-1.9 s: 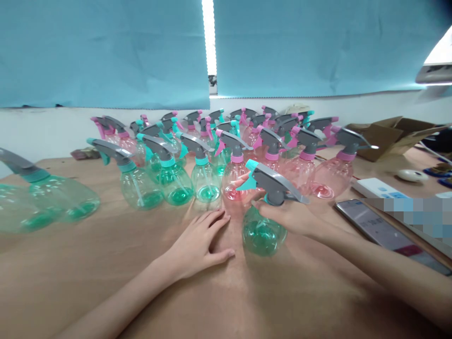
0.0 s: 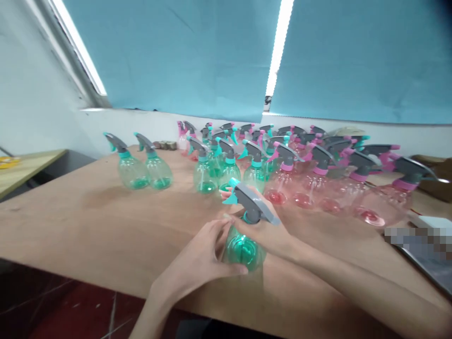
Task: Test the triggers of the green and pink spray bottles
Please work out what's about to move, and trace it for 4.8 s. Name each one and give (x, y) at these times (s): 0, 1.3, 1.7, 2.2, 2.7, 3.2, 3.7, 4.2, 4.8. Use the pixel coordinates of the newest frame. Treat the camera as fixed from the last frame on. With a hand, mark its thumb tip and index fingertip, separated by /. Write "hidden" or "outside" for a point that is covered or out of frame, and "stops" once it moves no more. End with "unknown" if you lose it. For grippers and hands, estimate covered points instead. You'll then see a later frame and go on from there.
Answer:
green spray bottle with grey head: (245, 239) (177, 184) (179, 180) (178, 176) (180, 169) stops
green spray bottle with grey head: (205, 173) (205, 173) (205, 173) (205, 173) (205, 173) (202, 177) (205, 204) (269, 218) (319, 227)
left hand: (248, 269)/(240, 221) (167, 248)/(154, 227) (170, 247)/(160, 227) (185, 243)/(177, 221) (190, 230)/(185, 211) (190, 223)/(187, 207) unknown
right hand: (228, 217)/(226, 198) (166, 177)/(173, 168) (170, 171)/(177, 161) (171, 170)/(180, 159) (196, 161)/(200, 152) (198, 157)/(204, 153) (205, 175)/(209, 177) (277, 206)/(275, 186) (322, 209)/(309, 184)

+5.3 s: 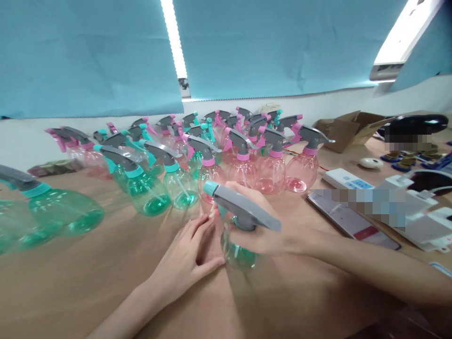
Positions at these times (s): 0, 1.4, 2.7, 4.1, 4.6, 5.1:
green spray bottle with grey head: (242, 238) (235, 228) (233, 228) (236, 229) stops
right hand: (233, 229)/(226, 215) (232, 218)/(208, 193) (241, 218)/(212, 202) (231, 213)/(226, 212) (233, 213)/(224, 211) (229, 211)/(225, 211)

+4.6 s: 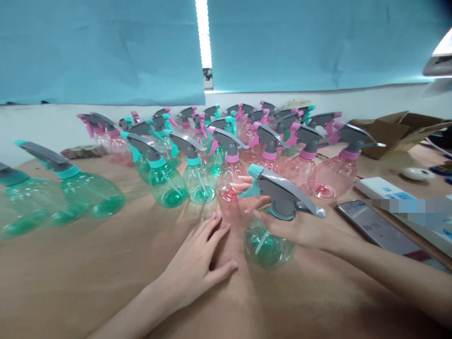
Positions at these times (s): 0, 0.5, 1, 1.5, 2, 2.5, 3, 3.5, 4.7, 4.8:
right hand: (260, 215)/(252, 212) (255, 211)/(251, 211) (262, 215)/(250, 212) (264, 218)/(251, 212) (257, 212)/(249, 214) (253, 212)/(231, 198) (258, 217)/(248, 213) (259, 216)/(249, 211) (252, 214)/(234, 198) (250, 212)/(235, 197)

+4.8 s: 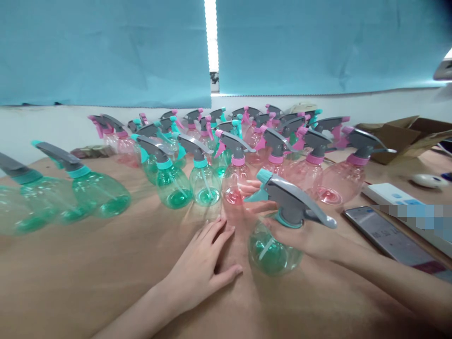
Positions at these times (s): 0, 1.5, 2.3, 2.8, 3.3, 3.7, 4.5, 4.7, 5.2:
green spray bottle with grey head: (278, 241) (277, 242) (280, 242) (279, 241) (278, 241) (262, 245) (137, 256) (120, 245) (129, 203)
right hand: (258, 216)/(242, 200) (260, 216)/(243, 199) (267, 219)/(253, 219) (261, 215)/(244, 205) (256, 212)/(239, 202) (244, 220)/(242, 222) (72, 274)/(99, 240) (79, 246)/(99, 224) (107, 196)/(121, 188)

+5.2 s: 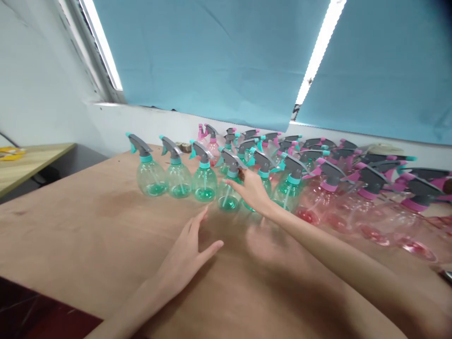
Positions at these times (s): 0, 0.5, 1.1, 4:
green spray bottle with grey head: (230, 189) (229, 184) (232, 177) (232, 177)
green spray bottle with grey head: (263, 183) (263, 183) (258, 189) (359, 255)
left hand: (217, 241)/(206, 210) (224, 241)/(215, 211) (236, 241)/(227, 210) (313, 270)/(302, 232)
right hand: (226, 180)/(232, 177) (227, 174)/(235, 163) (264, 164)/(267, 153) (382, 236)/(391, 235)

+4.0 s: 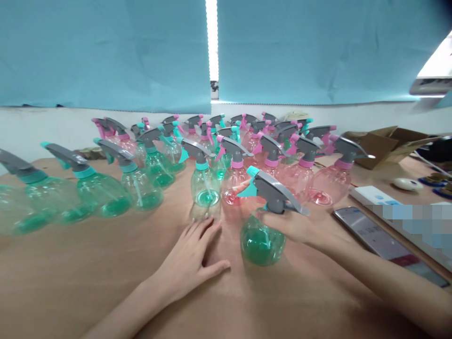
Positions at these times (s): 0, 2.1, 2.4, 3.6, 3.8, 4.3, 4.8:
right hand: (264, 215)/(265, 213) (258, 211)/(256, 220) (258, 211)/(243, 205) (258, 211)/(242, 202) (257, 211)/(244, 207) (259, 213)/(245, 207) (260, 210)/(278, 216)

